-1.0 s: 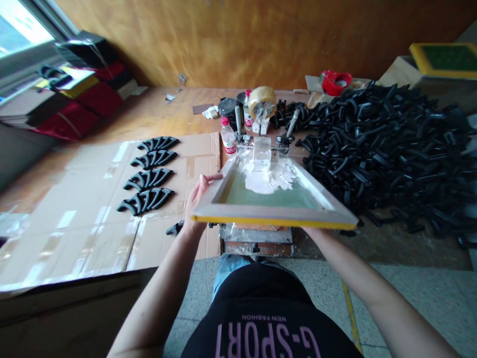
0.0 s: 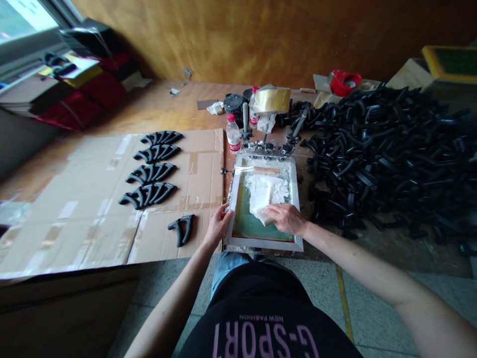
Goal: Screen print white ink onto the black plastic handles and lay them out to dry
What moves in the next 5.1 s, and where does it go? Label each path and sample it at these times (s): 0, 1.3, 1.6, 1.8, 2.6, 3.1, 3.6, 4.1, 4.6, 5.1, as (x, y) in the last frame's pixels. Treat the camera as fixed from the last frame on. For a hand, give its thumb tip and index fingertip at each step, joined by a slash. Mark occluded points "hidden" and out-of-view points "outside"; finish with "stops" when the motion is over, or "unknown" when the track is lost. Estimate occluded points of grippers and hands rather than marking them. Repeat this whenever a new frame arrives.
yellow-edged printing screen frame: (264, 204) (284, 138) (284, 138) (284, 138) (265, 204) (264, 203) (269, 199) (268, 140) stops
ink squeegee: (267, 216) hidden hidden hidden (265, 176) (263, 206) (268, 159) stops
black plastic handle: hidden hidden (324, 192) (276, 200) hidden hidden hidden (259, 200) hidden hidden
black plastic handle: hidden hidden hidden hidden hidden hidden hidden hidden (337, 196) (269, 203)
left hand: (233, 211)/(231, 205) (176, 230)/(180, 242) (180, 231)/(175, 243) (194, 195)/(197, 202) (235, 209)/(230, 201) (234, 209)/(233, 204) (218, 187)/(228, 189) (260, 202)/(265, 208) unknown
right hand: (270, 213)/(264, 215) (330, 192)/(323, 190) (328, 193)/(323, 188) (284, 200)/(279, 195) (264, 182)/(264, 176) (270, 207)/(264, 208) (290, 151)/(290, 142) (265, 205)/(267, 206) (337, 201)/(331, 197) (271, 205)/(263, 203)

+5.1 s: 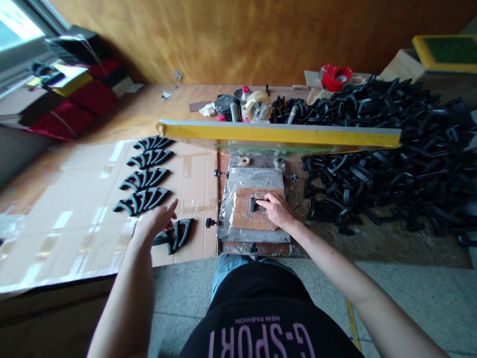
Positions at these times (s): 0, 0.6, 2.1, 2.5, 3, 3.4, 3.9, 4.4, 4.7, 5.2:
yellow-edged printing screen frame: (274, 139) (273, 169) (262, 202) (271, 146) stops
black plastic handle: (186, 232) (186, 232) (186, 232) (186, 232) (186, 232) (186, 232) (188, 229) (195, 228) stops
black plastic handle: (165, 240) (165, 240) (165, 240) (165, 240) (165, 240) (165, 240) (165, 240) (165, 240) (165, 240) (163, 230)
black plastic handle: hidden (147, 244) (147, 244) (147, 244) (147, 244) (150, 243) (172, 238) (172, 238) (172, 238) (158, 234)
black plastic handle: (258, 205) (257, 206) hidden (256, 202) (159, 245) (98, 289) (124, 254) (136, 246) (137, 244) (120, 243)
left hand: (179, 203)/(172, 213) (188, 157)/(218, 160) (202, 194)/(220, 195) (189, 151)/(210, 148) (179, 231)/(187, 236) (126, 276)/(140, 279) (156, 251)/(159, 262) (162, 245)/(166, 257) (162, 242)/(165, 254) (170, 247)/(170, 238)
right hand: (265, 205)/(257, 204) (299, 179)/(296, 178) (277, 153)/(279, 140) (269, 204)/(274, 203) (190, 236)/(193, 236) (140, 245)/(144, 246) (189, 226)/(187, 229) (197, 228)/(199, 228) (200, 226)/(200, 226) (200, 226)/(201, 226)

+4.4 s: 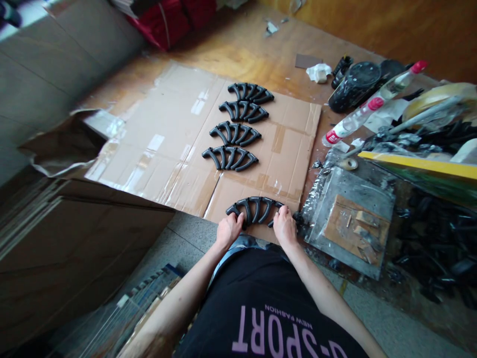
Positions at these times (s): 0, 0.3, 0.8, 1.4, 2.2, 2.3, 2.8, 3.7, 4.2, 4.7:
yellow-edged printing screen frame: (425, 174) (425, 174) (425, 174) (425, 174) (425, 174) (425, 174) (425, 174) (425, 174) (425, 174) (345, 219)
ink squeegee: outside outside outside outside outside outside outside outside outside (413, 204)
black plastic handle: (276, 212) (276, 211) (277, 212) (268, 207) (237, 190) (236, 190) (254, 198) stops
black plastic handle: (266, 209) (266, 209) (266, 209) (259, 202) (229, 184) (230, 184) (243, 194) stops
black plastic handle: (257, 208) (257, 208) (256, 204) (251, 200) (222, 179) (224, 179) (233, 191) stops
black plastic handle: (247, 209) (247, 209) (245, 203) (240, 199) (213, 176) (214, 177) (225, 190) stops
black plastic handle: (234, 211) (234, 208) (233, 207) (228, 203) (202, 177) (203, 179) (219, 193) stops
left hand: (242, 213)/(238, 223) (242, 210)/(237, 220) (257, 223)/(255, 213) (260, 221)/(254, 211) (225, 198)/(221, 188) (227, 198)/(222, 187) (280, 214)/(275, 203) (329, 214)/(323, 208) outside/(467, 185) (338, 222)/(325, 205)
right hand: (279, 213)/(279, 214) (280, 212)/(280, 212) (281, 212)/(281, 212) (269, 212)/(269, 211) (246, 219)/(242, 213) (271, 219)/(266, 215) (445, 263)/(431, 255) (388, 238)/(385, 235) (353, 239)/(352, 222) (402, 208)/(413, 196)

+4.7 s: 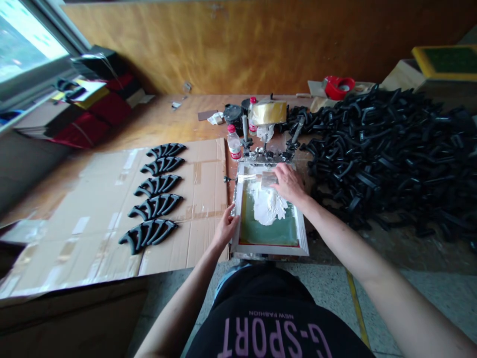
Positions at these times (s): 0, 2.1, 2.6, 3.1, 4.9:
yellow-edged printing screen frame: (270, 209) (266, 156) (266, 156) (270, 209) (284, 155)
ink squeegee: (269, 179) (271, 138) stops
black plastic handle: hidden (328, 191) (273, 211) hidden (223, 226)
right hand: (274, 184)/(275, 173) (330, 194)/(325, 196) (274, 210)/(267, 207) (296, 179)/(295, 170) (295, 209)/(289, 209)

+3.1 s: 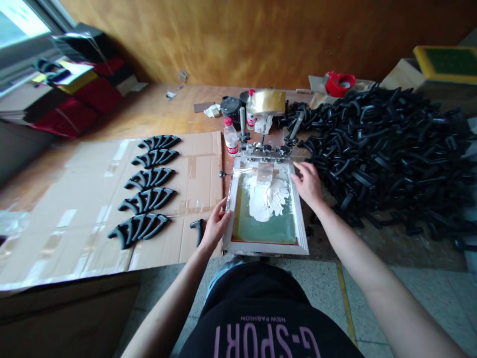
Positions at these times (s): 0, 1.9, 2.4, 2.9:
yellow-edged printing screen frame: (265, 206) (282, 149) (282, 149) (269, 201)
black plastic handle: hidden (214, 221) (195, 239) (195, 239)
left hand: (230, 210)/(228, 200) (218, 222)/(220, 228) (207, 209)/(201, 216) (215, 193)/(229, 194)
right hand: (293, 176)/(292, 167) (290, 206)/(284, 205) (292, 203)/(284, 198) (290, 200)/(292, 198)

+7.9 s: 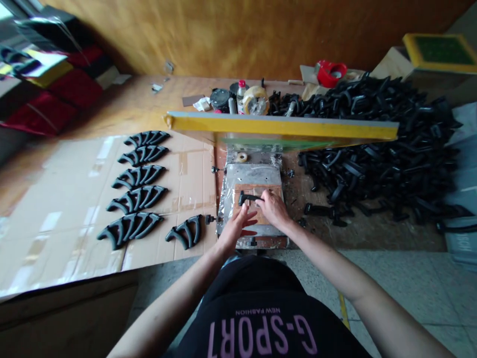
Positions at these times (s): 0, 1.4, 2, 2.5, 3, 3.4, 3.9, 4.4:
yellow-edged printing screen frame: (276, 132) (261, 194) (258, 197) (257, 198) (272, 162) (280, 137) stops
ink squeegee: (258, 154) (258, 154) (255, 199) (257, 204) (253, 138) hidden hidden hidden
black plastic handle: (249, 198) (171, 240) stops
black plastic handle: hidden hidden hidden hidden (256, 200) (241, 208) (162, 254) (164, 244)
black plastic handle: hidden hidden hidden hidden hidden hidden (312, 200) (256, 198)
left hand: (246, 200)/(253, 207) (208, 192)/(220, 192) (226, 215)/(221, 204) (226, 213)/(220, 203) (187, 149)/(210, 150) (246, 207)/(253, 213) (172, 248)/(177, 258) (177, 245)/(167, 248)

